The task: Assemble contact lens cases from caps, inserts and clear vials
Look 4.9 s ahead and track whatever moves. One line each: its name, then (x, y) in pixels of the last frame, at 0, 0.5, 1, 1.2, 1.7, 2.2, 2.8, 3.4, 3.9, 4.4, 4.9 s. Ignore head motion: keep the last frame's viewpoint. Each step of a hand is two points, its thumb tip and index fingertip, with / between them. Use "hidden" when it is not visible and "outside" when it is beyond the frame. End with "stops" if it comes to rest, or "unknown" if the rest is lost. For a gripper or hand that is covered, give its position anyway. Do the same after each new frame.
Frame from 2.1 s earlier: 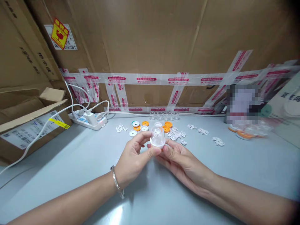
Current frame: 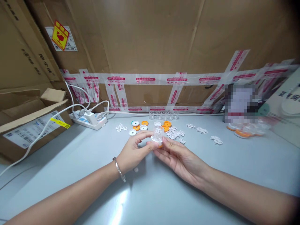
clear lens case with orange cap: (157, 137) (162, 137) (204, 124) (213, 121) (223, 125) stops
white disc insert: hidden hidden hidden hidden hidden hidden hidden hidden (122, 128) (156, 147) (160, 154)
left hand: (159, 143)/(161, 136) (160, 150)/(160, 134) (156, 150)/(160, 142) (156, 151)/(161, 143) (154, 149)/(159, 141) (147, 139)/(153, 133) (115, 128)/(115, 131) (118, 129)/(118, 130) (123, 129)/(123, 131) (154, 146)/(157, 148) (157, 157)/(161, 157)

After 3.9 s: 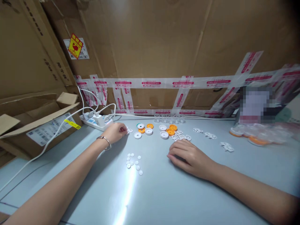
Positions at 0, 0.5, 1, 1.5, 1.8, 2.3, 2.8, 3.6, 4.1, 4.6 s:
white disc insert: (127, 131) (161, 151) (164, 157) (164, 157) (167, 155) hidden hidden hidden (166, 156) (166, 156)
white disc insert: hidden hidden hidden hidden (125, 129) (153, 146) (166, 153) (167, 152) (168, 148) (171, 143)
white disc insert: hidden hidden hidden hidden hidden hidden hidden (133, 131) (142, 134) (160, 159)
left hand: (129, 132)/(128, 134) (159, 150)/(162, 152) (162, 162)/(165, 161) (121, 125)/(124, 125) (125, 129)/(124, 130) (151, 143)/(154, 146) (141, 135)/(143, 134) (134, 131)/(135, 132) (143, 135)/(144, 136) (156, 162)/(159, 154)
right hand: (172, 157)/(171, 159) (165, 159)/(160, 154) (163, 159)/(161, 157) (167, 157)/(164, 160) (168, 156)/(166, 158) (166, 152)/(160, 152) (166, 153)/(162, 151) (167, 151)/(164, 150) (168, 148)/(165, 146) (171, 143)/(168, 141)

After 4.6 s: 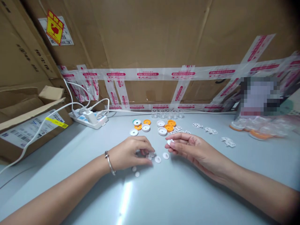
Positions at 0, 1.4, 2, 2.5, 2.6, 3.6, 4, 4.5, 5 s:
white disc insert: (170, 142) (175, 142) (180, 163) (166, 170) (162, 167) (159, 163) (146, 152) (132, 140) (122, 132)
white disc insert: (158, 159) (158, 159) (160, 163) (138, 130) (122, 119) (118, 123) (121, 125) stops
left hand: (153, 163)/(157, 154) (154, 167)/(158, 151) (160, 164)/(163, 164) (137, 132)/(140, 132) (123, 120)/(123, 121) (120, 119)/(122, 120) (166, 173)/(169, 168) (161, 160)/(164, 162) (122, 130)/(122, 131)
right hand: (170, 141)/(167, 139) (174, 146)/(176, 146) (182, 167)/(183, 168) (170, 171)/(170, 174) (166, 168)/(165, 171) (169, 148)/(165, 150) (167, 158)/(164, 159) (166, 159)/(166, 160) (165, 155)/(165, 158)

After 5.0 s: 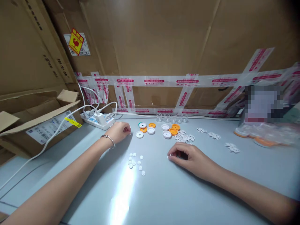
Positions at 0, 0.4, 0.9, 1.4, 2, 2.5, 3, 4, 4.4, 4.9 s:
white round cap: (140, 134) (140, 135) (176, 157) (171, 157) (166, 158) (166, 159) (167, 159) stops
left hand: (130, 131)/(130, 132) (140, 137)/(139, 138) (170, 158)/(172, 162) (171, 162)/(174, 154) (153, 155)/(156, 151) (141, 171)/(145, 170) (140, 165)/(145, 168) (145, 155)/(146, 158) (110, 139)/(110, 140) (115, 141)/(116, 142)
right hand: (170, 157)/(170, 159) (173, 155)/(172, 152) (178, 140)/(178, 144) (178, 145)/(176, 148) (172, 158)/(169, 153) (170, 164)/(165, 154) (170, 165)/(164, 152) (170, 163)/(165, 155) stops

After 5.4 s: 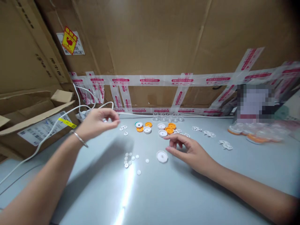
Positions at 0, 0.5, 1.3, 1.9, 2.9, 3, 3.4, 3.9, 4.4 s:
left hand: (121, 125)/(119, 125) (163, 153)/(163, 154) (163, 153)/(163, 155) (161, 155)/(162, 156) (159, 154)/(158, 154) (159, 153)/(159, 153) (153, 147)/(156, 148) (155, 159)/(163, 157) (155, 158)/(162, 160)
right hand: (167, 149)/(164, 143) (166, 154)/(165, 157) (166, 152)/(168, 157) (166, 153)/(164, 157) (163, 155)/(166, 156) (163, 155)/(166, 154) (169, 149)/(167, 149) (167, 161)/(162, 156) (167, 160)/(161, 158)

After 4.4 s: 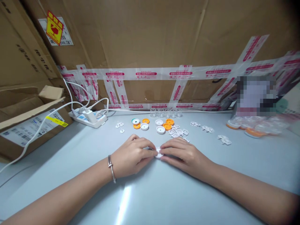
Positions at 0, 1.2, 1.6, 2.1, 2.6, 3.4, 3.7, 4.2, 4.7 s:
small white round pad: (145, 159) (145, 159) (145, 159) (145, 159) (153, 153) hidden hidden hidden hidden
small white round pad: (136, 171) (136, 171) (136, 171) (136, 171) (136, 171) (136, 171) (136, 171) (138, 171) (147, 161)
left hand: (152, 156)/(160, 158) (145, 143)/(148, 142) (138, 141)/(141, 141) (146, 163)/(148, 161) (150, 152)/(152, 154) (155, 157)/(157, 158) (153, 157)/(158, 157) (141, 178)/(143, 170) (130, 163)/(137, 168)
right hand: (164, 158)/(158, 155) (163, 159)/(159, 147) (161, 159)/(156, 151) (159, 161)/(159, 152) (157, 162)/(161, 152) (157, 164)/(163, 153) (157, 163)/(163, 153) (157, 165)/(161, 151) (173, 137)/(172, 136)

